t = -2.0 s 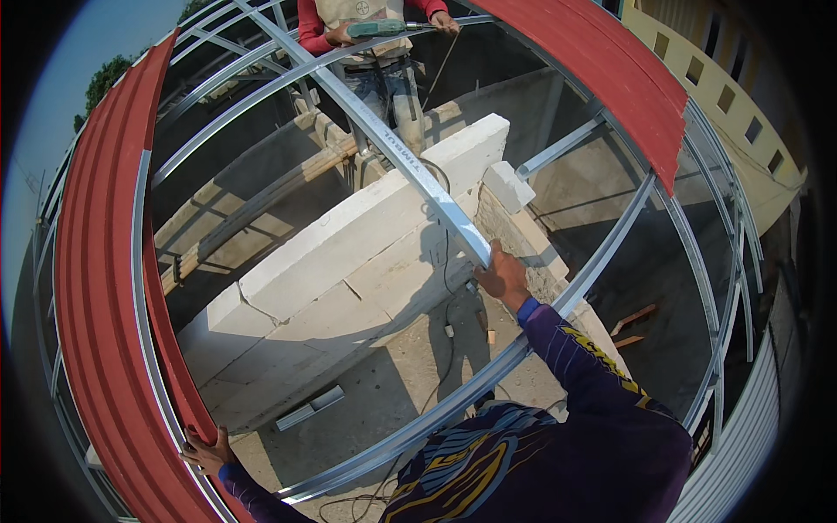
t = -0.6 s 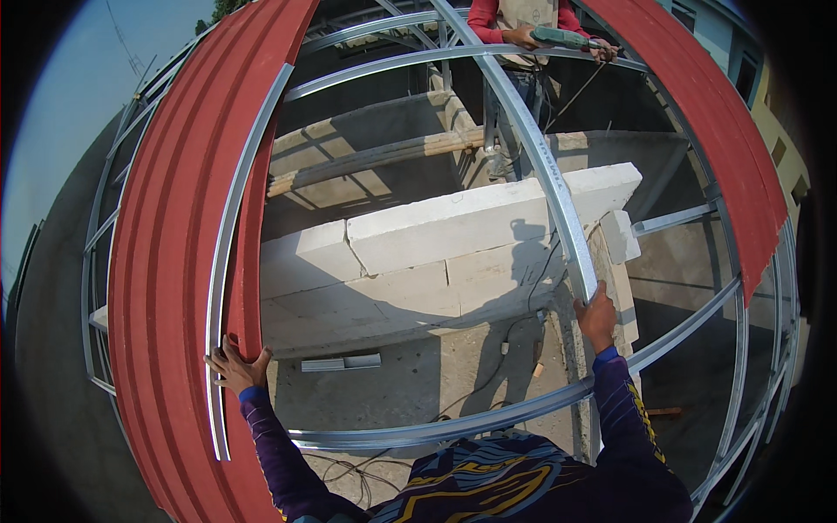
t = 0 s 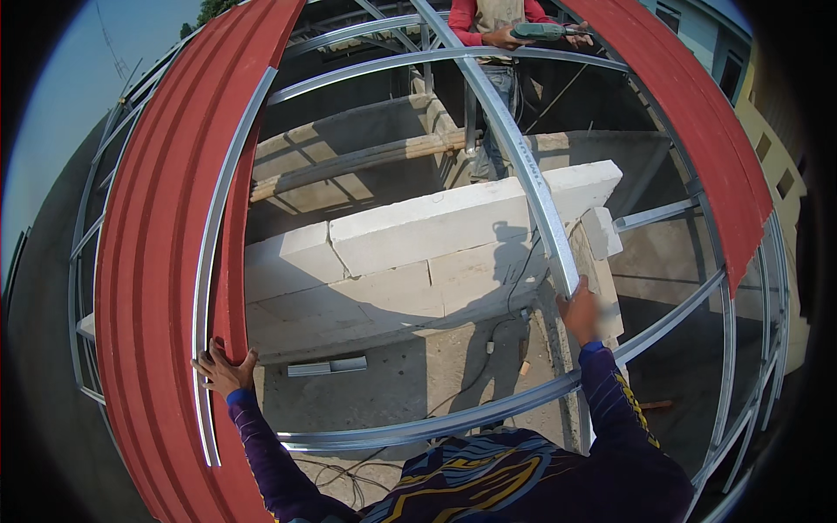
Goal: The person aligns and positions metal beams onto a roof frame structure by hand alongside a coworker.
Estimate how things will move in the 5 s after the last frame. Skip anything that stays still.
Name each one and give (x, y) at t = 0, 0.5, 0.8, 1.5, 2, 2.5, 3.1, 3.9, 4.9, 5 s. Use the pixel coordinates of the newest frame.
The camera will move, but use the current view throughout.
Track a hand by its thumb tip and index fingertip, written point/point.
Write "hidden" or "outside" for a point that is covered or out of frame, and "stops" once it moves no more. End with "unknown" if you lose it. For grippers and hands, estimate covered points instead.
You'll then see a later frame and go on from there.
red corrugated roofing sheet: (691, 105) (691, 105) (691, 105) (691, 105) (691, 105) (741, 187) (735, 177) stops
left hand: (252, 356)/(210, 340) (244, 356)/(206, 341) (236, 356)/(203, 341) (249, 335)/(213, 325) (545, 281)/(511, 250) (499, 302)/(487, 261) (522, 308)/(514, 266) (479, 320)/(464, 288) (445, 327)/(427, 305) (443, 327)/(424, 306)
right hand: (560, 298)/(581, 283) (556, 297)/(575, 288) (554, 298)/(571, 288) (537, 302)/(554, 282) (680, 227)/(696, 217) (765, 223)/(782, 222) (758, 228)/(771, 217) stops

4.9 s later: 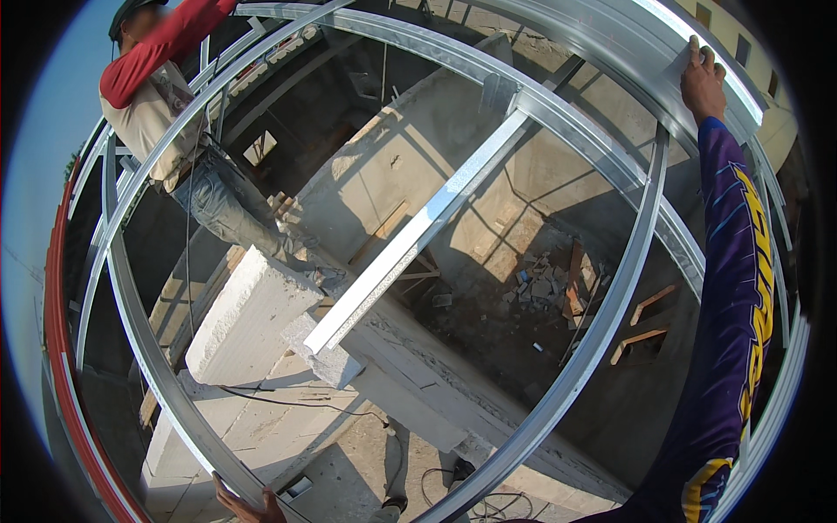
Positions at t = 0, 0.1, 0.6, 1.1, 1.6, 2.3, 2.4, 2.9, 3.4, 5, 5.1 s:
left hand: (263, 495)/(238, 484) (263, 495)/(239, 484) (263, 495)/(242, 487) (269, 495)/(251, 489) (271, 508)/(252, 494) unknown
right hand: (695, 67)/(689, 35) (696, 66)/(690, 35) (694, 64)/(692, 35) (694, 69)/(691, 39) (678, 77)/(685, 51) (671, 82)/(682, 48) stops

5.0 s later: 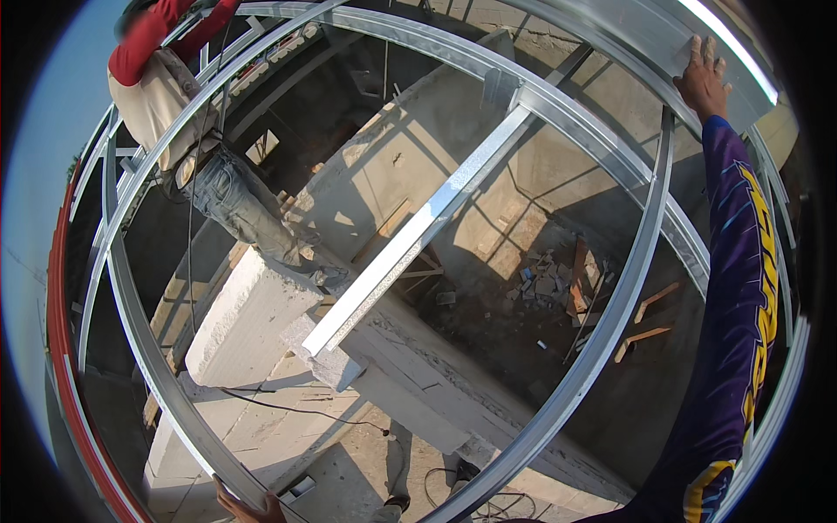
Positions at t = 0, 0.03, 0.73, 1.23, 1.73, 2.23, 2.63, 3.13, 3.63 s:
red corrugated roofing sheet: hidden hidden hidden (621, 8) (622, 4) (600, 10) (583, 8) outside outside
left hand: (271, 494)/(244, 498) (272, 495)/(244, 499) (274, 489)/(246, 494) (277, 491)/(247, 497) (279, 492)/(248, 497) (281, 490)/(250, 493) (272, 495)/(219, 473) stops

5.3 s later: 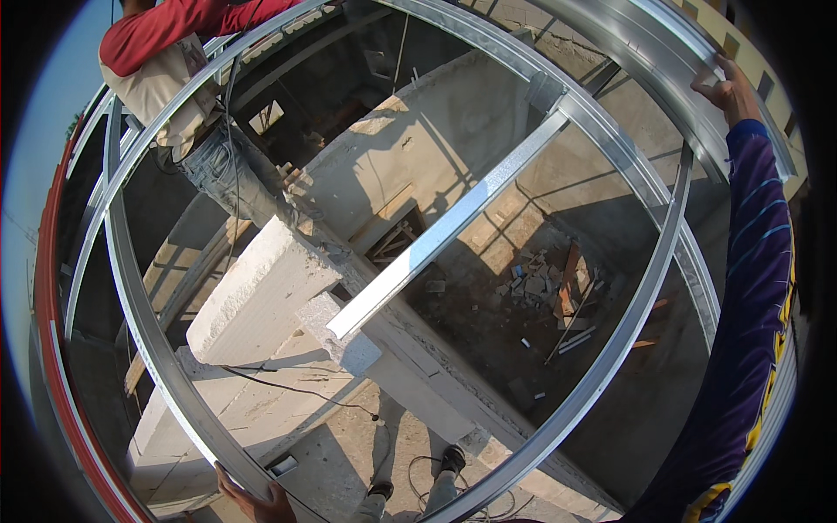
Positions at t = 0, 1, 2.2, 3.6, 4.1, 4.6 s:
red corrugated roofing sheet: (634, 33) (629, 35) (644, 33) outside stops
left hand: (277, 483)/(243, 478) (268, 486)/(236, 483) (274, 485)/(236, 486) (282, 481)/(226, 458) (304, 474)/(238, 456) outside
right hand: (696, 47)/(708, 57) (709, 48)/(707, 61) (717, 48)/(722, 77) (636, 142)/(647, 143) (408, 468)/(408, 434) (334, 510)/(329, 477)

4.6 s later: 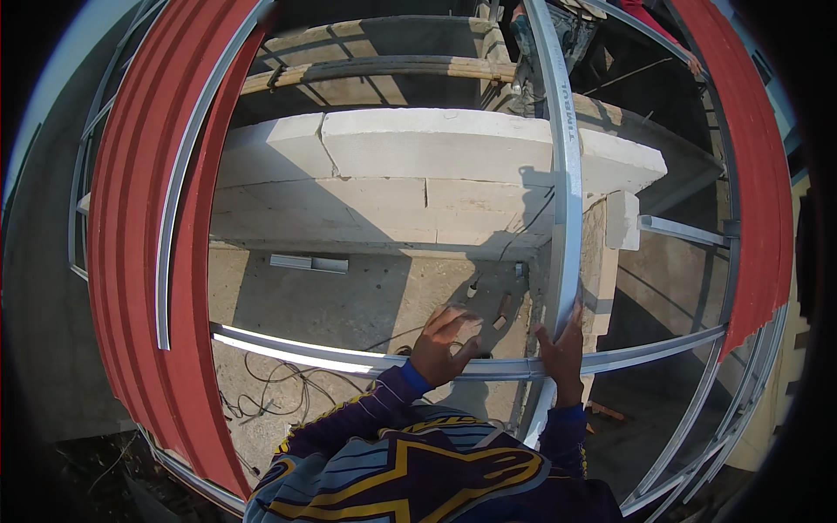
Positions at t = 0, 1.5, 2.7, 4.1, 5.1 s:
short silver metal batten: (177, 177) (204, 103) (289, 61) (252, 62) (245, 70)
left hand: (477, 338)/(477, 309) (197, 200)/(173, 202) (303, 83)/(279, 83) (240, 123)/(226, 93) (220, 123)/(196, 105)
right hand: (543, 327)/(579, 297) (547, 323)/(574, 303) (555, 318)/(583, 302) (553, 322)/(581, 305) (512, 306)/(530, 283)

